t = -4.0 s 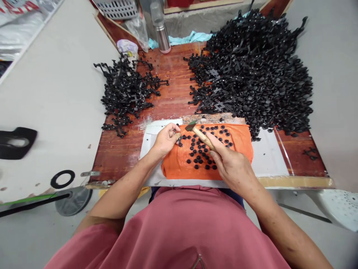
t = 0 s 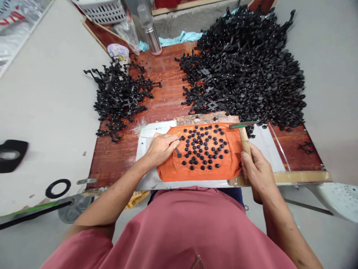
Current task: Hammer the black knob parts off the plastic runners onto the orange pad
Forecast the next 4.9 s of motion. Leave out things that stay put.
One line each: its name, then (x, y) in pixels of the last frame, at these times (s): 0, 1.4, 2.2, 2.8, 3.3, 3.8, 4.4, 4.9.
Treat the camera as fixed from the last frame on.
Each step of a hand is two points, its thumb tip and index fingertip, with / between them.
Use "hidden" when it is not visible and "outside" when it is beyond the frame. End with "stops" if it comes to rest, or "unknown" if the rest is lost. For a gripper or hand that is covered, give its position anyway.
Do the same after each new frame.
wooden-handled hammer with green head: (246, 148) (245, 148) (197, 143) (218, 135) (254, 157) (250, 153) stops
black plastic runner with knobs: hidden hidden hidden hidden hidden hidden (175, 130) (165, 148)
left hand: (178, 141)/(175, 149) (180, 140)/(172, 148) (182, 142)/(174, 149) (175, 136)/(169, 144) (154, 85)/(153, 84) (207, 91)/(202, 95) (180, 121)/(180, 120) (165, 146)/(165, 147)
right hand: (243, 154)/(240, 142) (243, 154)/(240, 142) (205, 152)/(197, 136) (221, 146)/(216, 129) (250, 151)/(243, 144) (248, 152)/(239, 145) (247, 153)/(240, 150) (245, 154)/(243, 157)

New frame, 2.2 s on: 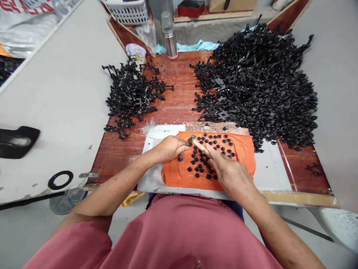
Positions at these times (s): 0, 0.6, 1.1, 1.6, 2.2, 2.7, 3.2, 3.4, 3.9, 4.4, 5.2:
wooden-handled hammer with green head: (206, 151) (229, 146) (262, 173) (258, 168) stops
black plastic runner with knobs: hidden hidden hidden hidden (187, 136) (174, 152) (174, 153) (173, 154) (168, 158) (168, 153) (182, 137)
left hand: (189, 147)/(181, 153) (184, 141)/(176, 148) (171, 89)/(170, 88) (221, 100)/(215, 103) (194, 128)/(193, 127) (175, 151)/(174, 151) (173, 159)/(177, 155) (172, 159)/(172, 159) (164, 156)/(164, 151) (165, 156)/(167, 155) (184, 139)/(181, 141)
right hand: (213, 161)/(207, 144) (232, 158)/(227, 140) (260, 167)/(251, 158) (258, 167)/(247, 159) (256, 168)/(247, 163) (254, 168)/(250, 171) (253, 168)/(249, 169) (253, 168)/(248, 166) (253, 168)/(247, 162) (253, 168)/(247, 164) (253, 168)/(248, 161)

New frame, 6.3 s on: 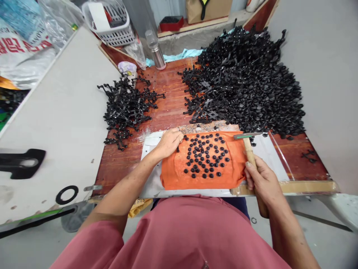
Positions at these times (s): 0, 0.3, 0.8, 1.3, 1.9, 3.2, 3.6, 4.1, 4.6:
wooden-handled hammer with green head: (251, 161) (251, 161) (251, 160) (250, 160) (206, 146) (203, 143) (202, 143) (230, 151) (229, 156)
black plastic runner with knobs: (180, 143) (180, 144) (180, 143) (182, 142) (185, 137) (177, 141) (178, 141) (175, 147) (181, 154)
left hand: (182, 136)/(179, 144) (183, 136)/(178, 143) (185, 137)/(179, 143) (184, 137)/(179, 144) (181, 132)/(184, 132) (183, 138)/(180, 138) (179, 135)/(180, 138) (177, 138)/(182, 134) (183, 147)/(187, 145)
right hand: (245, 162)/(242, 157) (246, 162)/(241, 157) (245, 161)/(241, 156) (245, 163)/(243, 154) (209, 152)/(204, 138) (210, 150)/(203, 135) (207, 149)/(201, 135) (230, 159)/(227, 143) (231, 166)/(228, 150)

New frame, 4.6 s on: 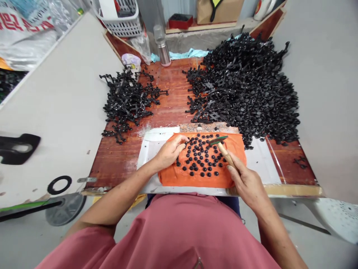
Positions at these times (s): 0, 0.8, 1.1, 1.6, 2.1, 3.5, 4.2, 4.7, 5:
wooden-handled hammer with green head: (227, 157) (225, 158) (216, 153) (205, 150) (225, 151) (218, 157) (201, 140) (220, 145) (239, 159)
black plastic runner with knobs: (181, 152) (182, 152) (182, 152) (181, 152) (174, 146) (179, 150) (188, 147) (181, 138) (185, 138)
left hand: (184, 145)/(187, 143) (184, 147)/(188, 144) (185, 147)/(187, 143) (185, 147)/(188, 143) (177, 141)/(174, 147) (187, 145)/(177, 149) (193, 151)/(192, 134) (189, 136)/(186, 135) (192, 134)/(187, 134)
right hand: (229, 166)/(227, 151) (228, 167)/(225, 152) (221, 164)/(215, 147) (211, 159)/(205, 143) (229, 160)/(225, 143) (221, 166)/(217, 150) (196, 151)/(195, 151) (217, 152)/(212, 148) (237, 166)/(232, 160)

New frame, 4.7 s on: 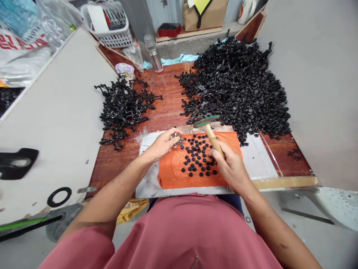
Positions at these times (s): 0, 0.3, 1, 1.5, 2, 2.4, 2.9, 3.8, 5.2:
wooden-handled hammer with green head: (215, 143) (235, 156) (235, 157) (234, 157) (210, 144) (203, 146) (226, 153) (231, 164) (227, 154)
black plastic runner with knobs: (177, 140) (181, 140) (182, 141) (182, 140) (183, 139) (183, 139) (170, 158) (182, 162) hidden
left hand: (184, 138)/(182, 137) (188, 135)/(183, 136) (188, 137)/(184, 136) (186, 137)/(185, 137) (187, 137)/(184, 137) (186, 137)/(185, 137) (175, 149)/(170, 154) (181, 158)/(176, 164) (164, 142)/(166, 141)
right hand: (212, 151)/(207, 147) (234, 163)/(229, 158) (234, 164)/(228, 156) (234, 164)/(228, 156) (214, 153)/(208, 137) (209, 153)/(203, 139) (227, 162)/(225, 145) (232, 173)/(230, 159) (222, 162)/(220, 160)

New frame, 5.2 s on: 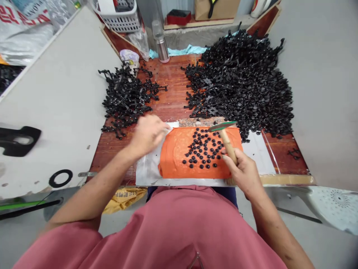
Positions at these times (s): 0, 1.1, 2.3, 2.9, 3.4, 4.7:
wooden-handled hammer with green head: (229, 149) (240, 153) stops
left hand: (167, 132)/(169, 132) (190, 144)/(186, 148) (191, 143)/(192, 146) (191, 142)/(194, 144) (186, 146)/(187, 150) (194, 146)/(192, 149)
right hand: (224, 155)/(221, 154) (233, 158)/(231, 157) stops

